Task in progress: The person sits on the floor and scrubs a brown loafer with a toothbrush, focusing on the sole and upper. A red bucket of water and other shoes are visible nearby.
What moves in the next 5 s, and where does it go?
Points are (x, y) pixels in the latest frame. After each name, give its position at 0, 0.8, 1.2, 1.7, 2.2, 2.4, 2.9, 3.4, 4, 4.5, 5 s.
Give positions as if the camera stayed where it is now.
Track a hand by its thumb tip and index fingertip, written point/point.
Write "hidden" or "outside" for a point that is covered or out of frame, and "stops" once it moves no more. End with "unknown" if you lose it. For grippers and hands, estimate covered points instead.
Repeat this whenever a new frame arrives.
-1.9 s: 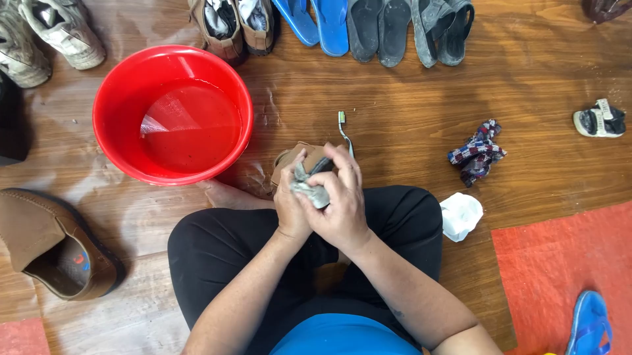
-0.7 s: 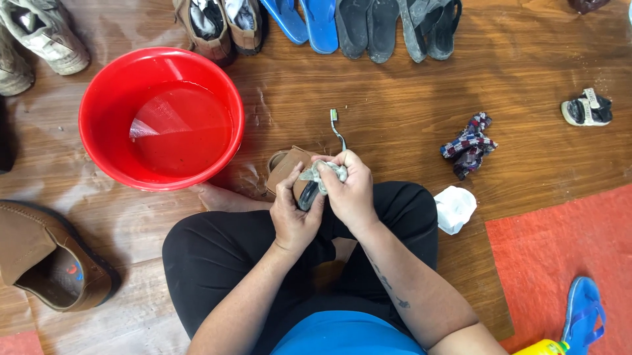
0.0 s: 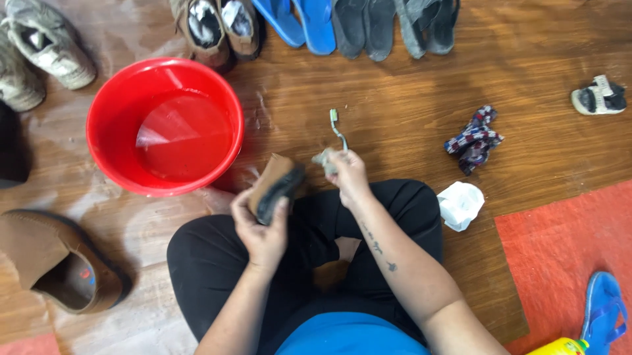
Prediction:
brown loafer with black sole: (275, 188) (282, 199) (287, 193) (288, 199) (283, 199) (283, 198) (285, 195) (281, 196) (288, 199) (282, 198) (279, 198)
small grey rag: (326, 161) (308, 180) (283, 212) (311, 193) (315, 172) (315, 166) (278, 231) (292, 201) (318, 175) (311, 165) (319, 160)
left hand: (283, 199)/(251, 189) (289, 225)/(264, 199) (294, 229)/(269, 200) (298, 229)/(272, 201) (285, 223)/(260, 200) (286, 222)/(259, 199) (289, 225)/(263, 199) (293, 226)/(265, 200) (297, 227)/(271, 201) (286, 224)/(260, 202) (277, 214)/(248, 194)
right hand: (327, 154)/(330, 156) (316, 184)/(316, 173) (279, 230)/(278, 212) (306, 195)/(306, 190) (313, 174)/(311, 171) (313, 166)/(313, 163) (270, 241)/(278, 231) (285, 200)/(291, 196) (313, 175)/(312, 175) (307, 164)/(309, 164) (319, 157)/(321, 153)

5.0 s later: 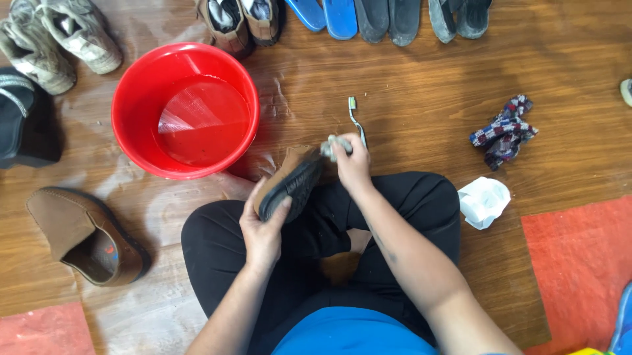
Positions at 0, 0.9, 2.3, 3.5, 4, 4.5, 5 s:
brown loafer with black sole: (291, 183) (306, 169) (289, 186) (289, 189) (276, 172) (281, 178) (263, 177)
small grey rag: (335, 147) (334, 138) (305, 158) (304, 153) (324, 159) (309, 156) (279, 169)
left hand: (289, 200)/(261, 178) (320, 182)/(294, 166) (304, 200)/(290, 175) (302, 209)/(289, 180) (272, 196)/(265, 155) (280, 200)/(280, 159) (275, 199)/(274, 160)
right hand: (335, 143)/(338, 140) (331, 129)/(330, 121) (297, 158)/(294, 154) (294, 155)/(293, 152) (318, 158)/(320, 150) (303, 160)/(302, 149) (274, 180)/(270, 179)

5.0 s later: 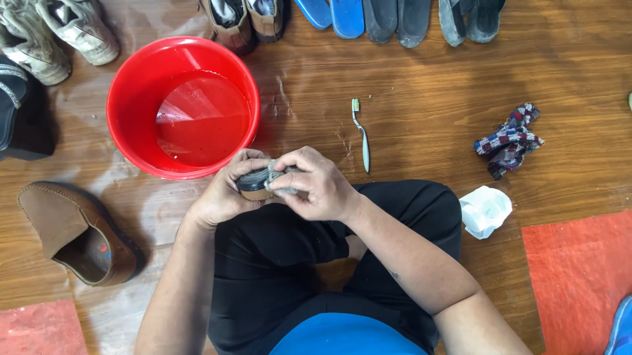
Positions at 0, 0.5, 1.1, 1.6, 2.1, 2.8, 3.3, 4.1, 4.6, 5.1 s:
brown loafer with black sole: (264, 183) (281, 180) (282, 182) (273, 180) (285, 182) (313, 156) (316, 151) (327, 153) stops
small grey rag: (280, 178) (316, 162) (315, 161) (295, 165) (322, 167) (386, 133) (326, 152) (361, 118) (352, 121) (343, 139)
left hand: (275, 206)/(275, 167) (274, 205)/(276, 163) (274, 209)/(278, 170) (273, 205)/(272, 164) (266, 200)/(252, 162) (279, 186)/(273, 156) (298, 192)/(285, 163) (302, 198)/(291, 173) (307, 198)/(296, 168) (307, 197)/(295, 168)
right hand: (275, 190)/(271, 188) (310, 165)/(309, 150) (317, 160)/(307, 156) (297, 163)/(291, 161) (323, 166)/(319, 160) (392, 127)/(398, 121) (330, 155)/(327, 146) (362, 121)/(362, 115) (347, 120)/(352, 115) (337, 146)/(343, 140)

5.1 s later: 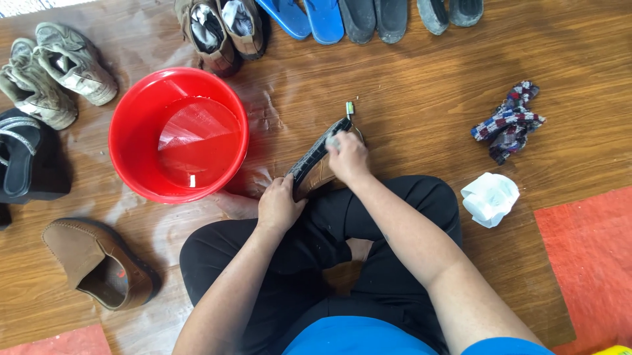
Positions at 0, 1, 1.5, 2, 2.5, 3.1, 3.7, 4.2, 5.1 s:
brown loafer with black sole: (319, 162) (327, 152) (322, 161) (322, 163) (329, 154) (320, 164) (321, 163) (324, 160) (314, 150)
small grey rag: (334, 143) (313, 170) (342, 135) (352, 126) (304, 186) (340, 132) (337, 136) (355, 128) (366, 122)
left hand: (304, 204)/(290, 177) (304, 203)/(292, 176) (304, 204)/(291, 177) (306, 206)/(293, 177) (300, 199)/(293, 176) (305, 204)/(292, 176) (305, 203)/(290, 176) (305, 204)/(291, 176) (293, 195)/(274, 174)
right hand: (329, 150)/(334, 144) (307, 177)/(310, 172) (336, 138)/(345, 135) (348, 130)/(353, 123) (302, 195)/(299, 186) (341, 135)/(341, 129) (332, 139)/(333, 133) (347, 121)/(349, 117) (366, 105)/(363, 109)

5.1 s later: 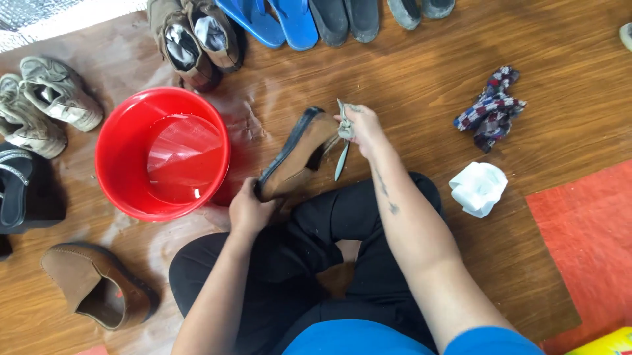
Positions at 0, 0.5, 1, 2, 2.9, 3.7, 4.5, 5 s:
brown loafer with black sole: (297, 155) (298, 165) (273, 181) (241, 171) (276, 197) (266, 187) (287, 189) (288, 189)
small grey rag: (347, 122) (326, 147) (268, 159) (328, 152) (311, 162) (323, 146) (289, 180) (295, 172)
left hand: (281, 202)/(261, 183) (307, 202)/(273, 150) (269, 173)/(260, 152) (251, 177)/(246, 155) (261, 240)/(248, 178) (281, 238)/(255, 181) (308, 254)/(274, 186) (308, 254)/(274, 186)
right hand: (344, 105)/(343, 109) (334, 126)/(334, 124) (286, 149)/(294, 147) (332, 143)/(339, 143) (316, 161)/(316, 154) (330, 141)/(333, 143) (300, 182)/(298, 179) (305, 182)/(306, 175)

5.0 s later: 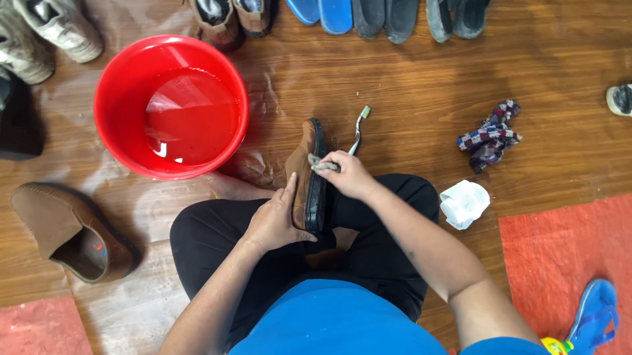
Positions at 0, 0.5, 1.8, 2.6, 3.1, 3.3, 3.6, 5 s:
brown loafer with black sole: (307, 177) (312, 177) (299, 158) stops
small grey rag: (321, 164) (432, 128) stops
green and white toothbrush: (358, 134) (358, 134) (307, 169) (325, 138) (313, 154) (322, 138) (325, 138) (325, 151)
left hand: (316, 243)/(292, 171) (320, 224)/(303, 186) (260, 134)/(273, 159) (259, 132)/(268, 156) (257, 131)/(264, 152) (258, 131)/(264, 153) (258, 133)/(265, 154) (263, 136)/(271, 152)
right hand: (318, 172)/(320, 165) (350, 143)/(363, 149) (324, 177)/(323, 180) (336, 154)/(337, 161) (332, 167)/(332, 172) (339, 153)/(338, 159) (340, 153)/(342, 158) (337, 160)/(336, 159)

